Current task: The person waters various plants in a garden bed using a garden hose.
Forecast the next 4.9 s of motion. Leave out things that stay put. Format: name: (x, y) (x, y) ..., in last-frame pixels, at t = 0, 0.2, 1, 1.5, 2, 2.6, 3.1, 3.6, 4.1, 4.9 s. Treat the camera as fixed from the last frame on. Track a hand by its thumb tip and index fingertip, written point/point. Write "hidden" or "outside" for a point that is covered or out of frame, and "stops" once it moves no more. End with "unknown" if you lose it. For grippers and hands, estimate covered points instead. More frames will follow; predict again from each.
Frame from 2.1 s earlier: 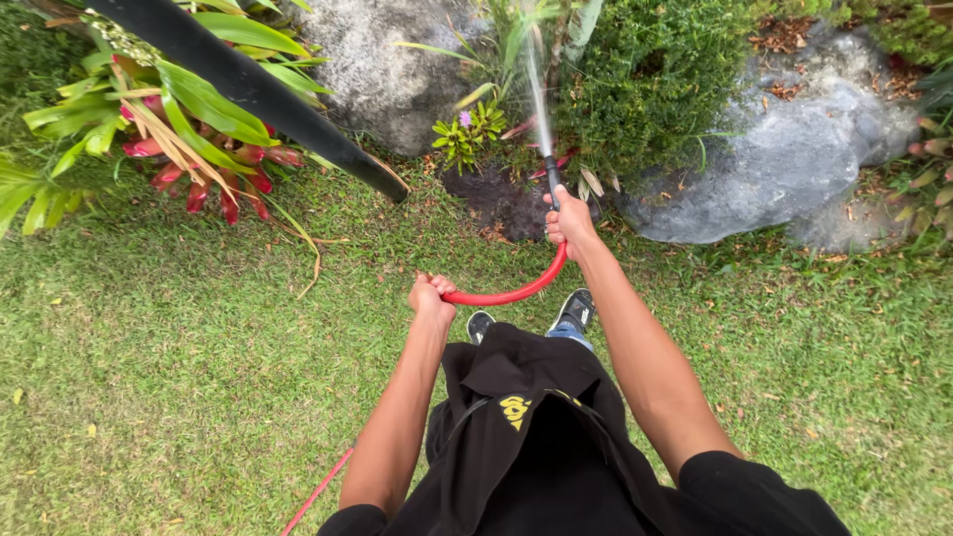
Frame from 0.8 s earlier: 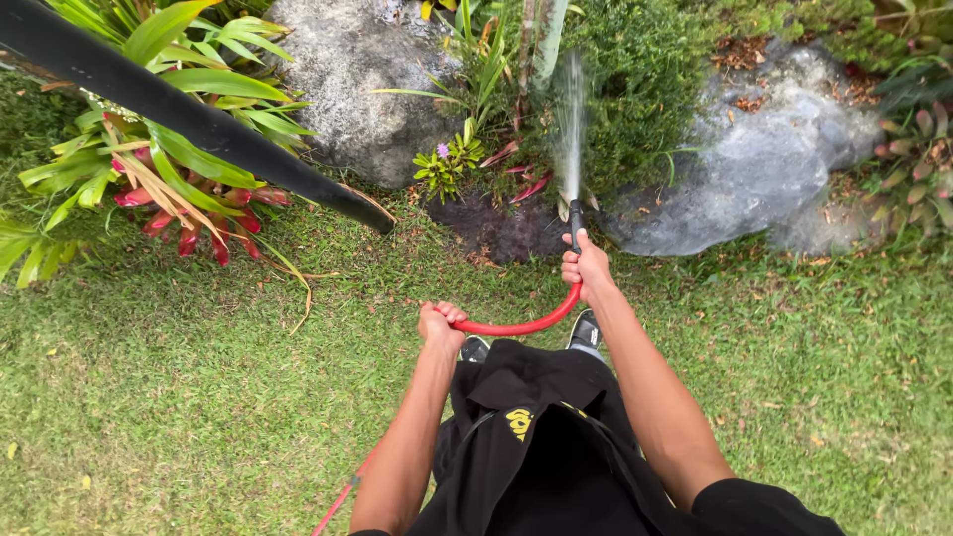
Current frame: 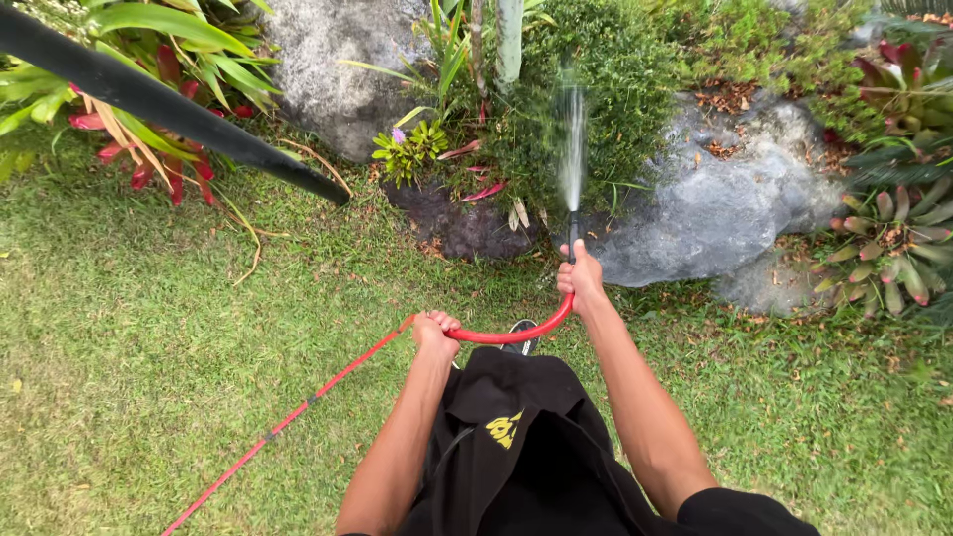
red garden hose with black nozzle: (529, 333) (531, 334) (580, 425) (615, 453) (713, 462) (808, 395) (808, 268) (864, 189) (748, 225) (704, 255)
left hand: (421, 310)/(432, 317) (426, 311)/(437, 313) (474, 376)/(484, 388) (510, 393)/(521, 406) (614, 406)/(620, 413) (702, 351)/(710, 358) (712, 210)/(720, 215) (774, 109)/(794, 120) (655, 183)/(671, 185) (634, 230)/(629, 230)
right hand: (581, 242)/(564, 251) (576, 238)/(559, 248) (648, 335)/(626, 340) (714, 375)/(688, 372) (814, 387)/(787, 385) (883, 309)/(853, 317) (897, 209)/(868, 217) (947, 142)/(918, 153) (823, 149)/(804, 164) (766, 169)/(754, 183)

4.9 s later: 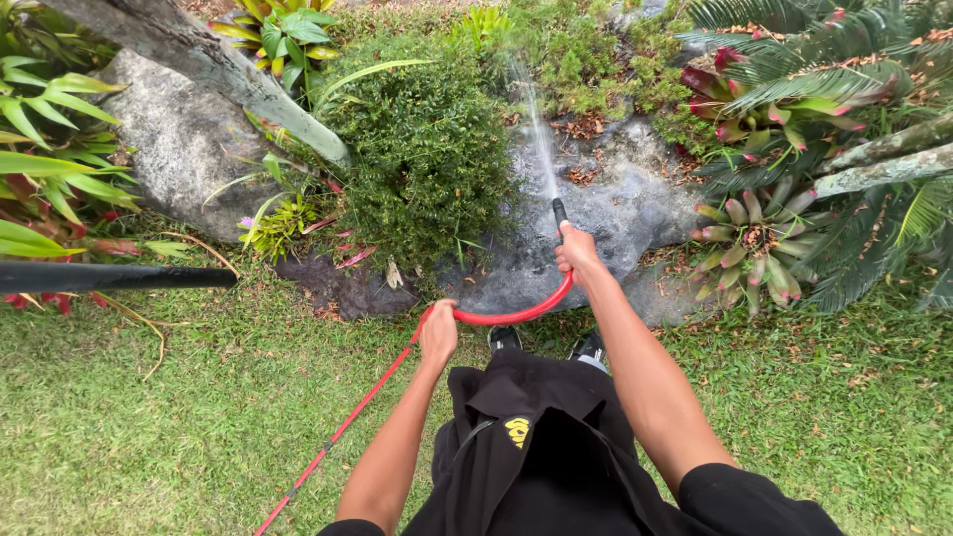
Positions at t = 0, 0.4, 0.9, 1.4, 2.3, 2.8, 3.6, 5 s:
red garden hose with black nozzle: (518, 317) (528, 317) (542, 328) (561, 327) (576, 312) (587, 320) (566, 318) (595, 388)
left hand: (443, 304)/(445, 301) (474, 314)/(461, 320) (496, 320)/(477, 335) (507, 309)/(494, 322) (518, 290)/(520, 283) (533, 290)/(533, 281) (516, 299)/(515, 288) (546, 400)/(544, 391)
right hand: (564, 223)/(558, 236) (572, 224)/(563, 238) (585, 232)/(574, 248) (617, 245)/(602, 258) (670, 253)/(650, 258) (672, 267)/(650, 274) (618, 233)/(603, 247) (581, 291)/(575, 310)

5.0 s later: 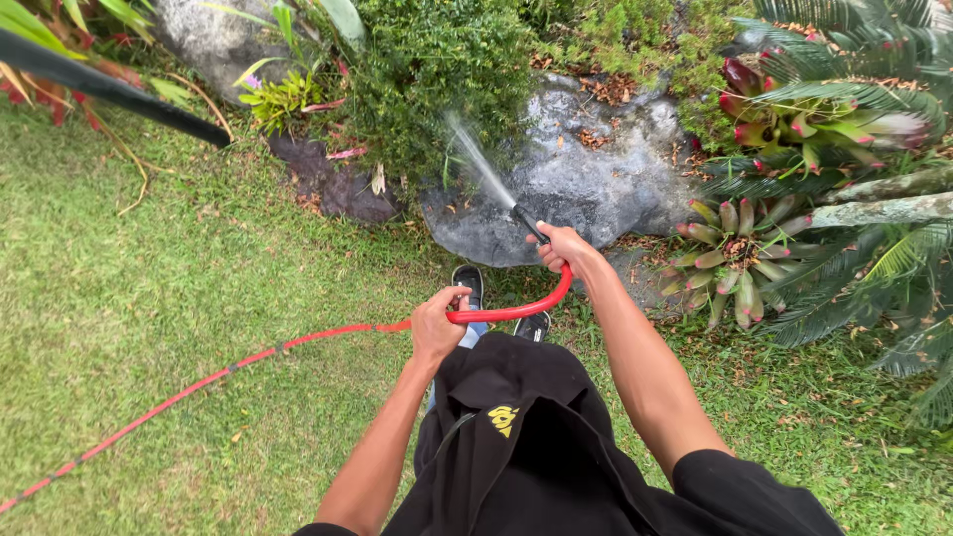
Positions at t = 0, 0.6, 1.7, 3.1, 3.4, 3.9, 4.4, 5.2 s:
red garden hose with black nozzle: (521, 311) (509, 348) (564, 474) (711, 524) outside (894, 493) outside outside
left hand: (465, 299)/(466, 290) (454, 353)/(454, 342) (538, 460)/(537, 447) (712, 518)/(714, 511) (778, 522)/(780, 512) (902, 463)/(904, 452) outside outside
right hand: (542, 225)/(531, 242) (527, 248)/(518, 266) (645, 420)/(624, 423) (770, 469)/(745, 465) (856, 486)/(827, 478) outside/(938, 449) outside outside

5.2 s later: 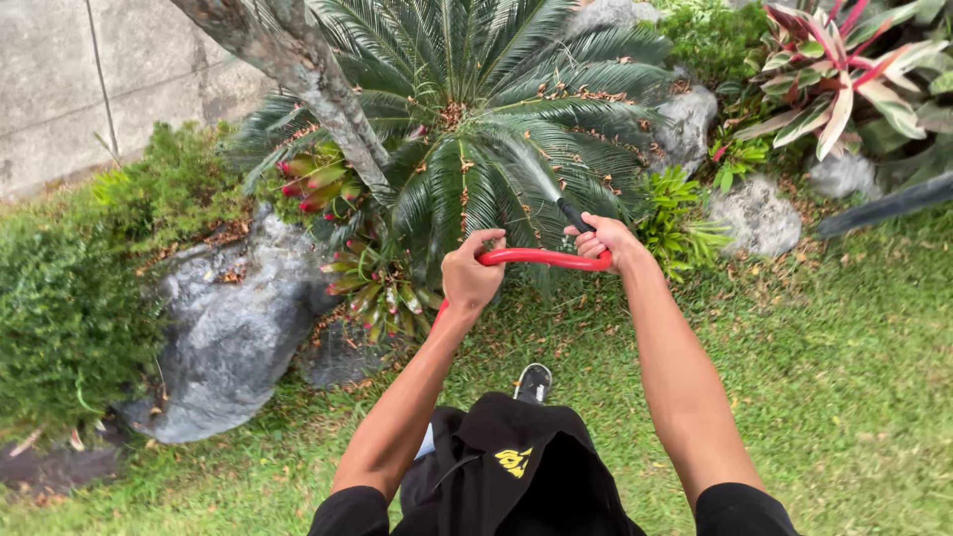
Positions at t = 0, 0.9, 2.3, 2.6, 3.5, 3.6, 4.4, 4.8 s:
red garden hose with black nozzle: (551, 258) (466, 351) (409, 446) (405, 449) (445, 466) (451, 463) (506, 422) (534, 396)
left hand: (503, 240)/(499, 232) (400, 368)/(395, 360) (345, 475)/(342, 466) (339, 477)/(336, 468) (380, 476)/(377, 467) (388, 473)/(386, 464) (454, 439)/(451, 431) (476, 419)/(471, 411)
right hand: (585, 214)/(570, 229) (478, 249)/(469, 263) (429, 326)/(424, 338) (423, 329)/(418, 342) (481, 357)/(471, 367) (496, 348)/(485, 354) (517, 294)/(508, 297) (573, 270)/(564, 277)

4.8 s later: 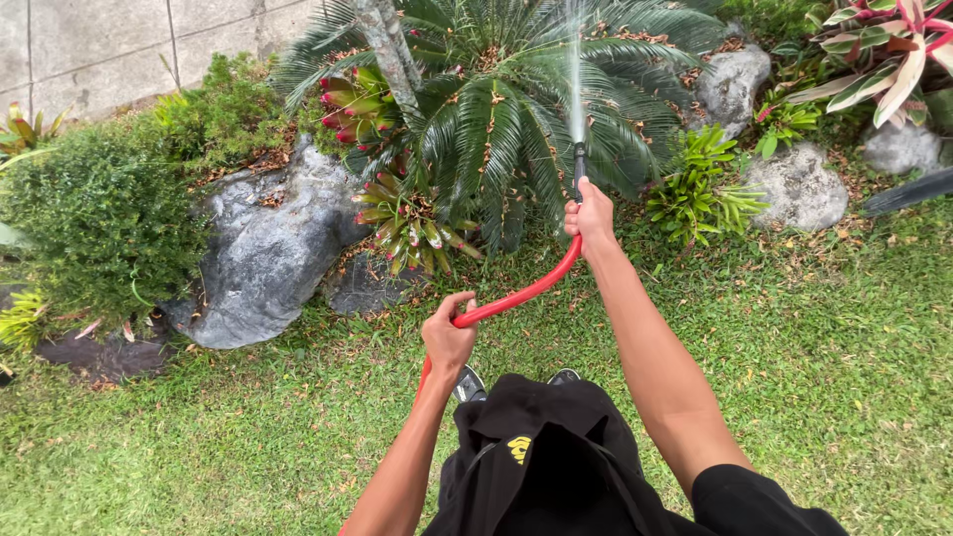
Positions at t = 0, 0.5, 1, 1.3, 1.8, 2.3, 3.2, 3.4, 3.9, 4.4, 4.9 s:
red garden hose with black nozzle: (532, 292) (549, 304) (573, 311) (581, 317) (592, 326) (562, 333) (520, 330) (504, 320) (488, 329) (466, 338) (501, 342)
left hand: (473, 301)/(470, 294) (494, 313)/(491, 306) (516, 311)/(512, 303) (527, 307)/(522, 299) (543, 314)/(538, 306) (514, 324)/(510, 316) (466, 328)/(464, 321) (447, 322)/(444, 317) (428, 326)/(425, 319) (405, 329)/(402, 321) (448, 326)/(445, 318)
right hand: (584, 179)/(575, 187) (590, 199)/(580, 206) (625, 218)/(614, 225) (631, 238)/(621, 247) (648, 257)/(636, 266) (582, 259)/(574, 271) (541, 241)/(532, 251) (539, 222)/(530, 232) (526, 262)/(518, 275) (506, 277)/(498, 292) (554, 290)/(544, 302)

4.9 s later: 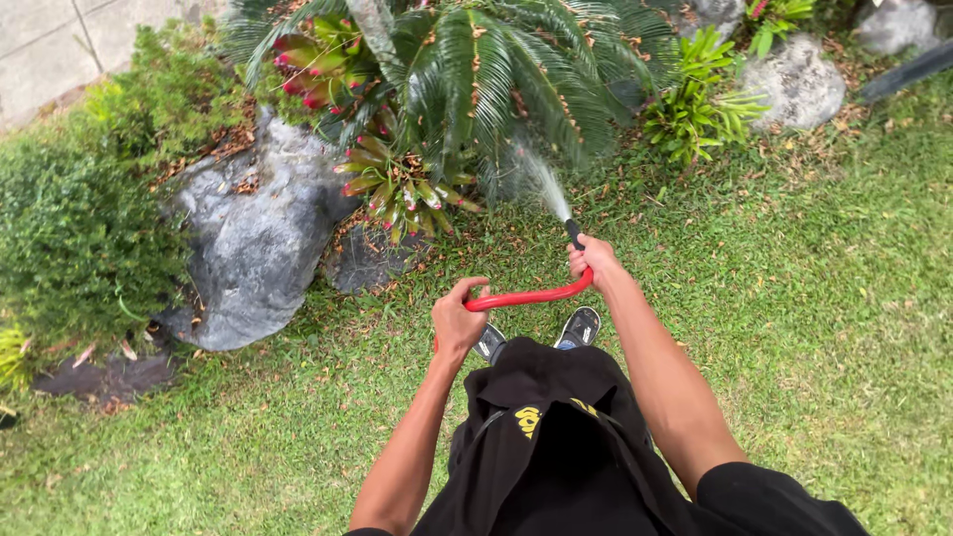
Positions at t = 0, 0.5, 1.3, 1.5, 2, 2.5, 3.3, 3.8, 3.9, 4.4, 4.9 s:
red garden hose with black nozzle: (539, 296) (587, 282) (645, 280) (657, 280) (675, 276) (685, 277) (689, 271) (685, 272) (688, 270) (685, 275) (693, 273)
left hand: (489, 290)/(484, 282) (536, 271)/(530, 263) (612, 263)/(609, 253) (626, 262)/(622, 251) (646, 258)/(642, 249) (652, 262)/(649, 252) (660, 255)/(653, 246) (647, 261)/(640, 252) (648, 259)/(642, 250) (654, 262)/(648, 252) (657, 261)/(653, 252)
right hand: (579, 233)/(572, 247) (656, 222)/(643, 231) (718, 229)/(704, 236) (721, 234)/(708, 242) (743, 217)/(727, 223) (753, 220)/(736, 226) (747, 209)/(732, 218) (757, 199)/(741, 205) (763, 197)/(748, 204) (741, 216)/(726, 225) (754, 209)/(737, 216)

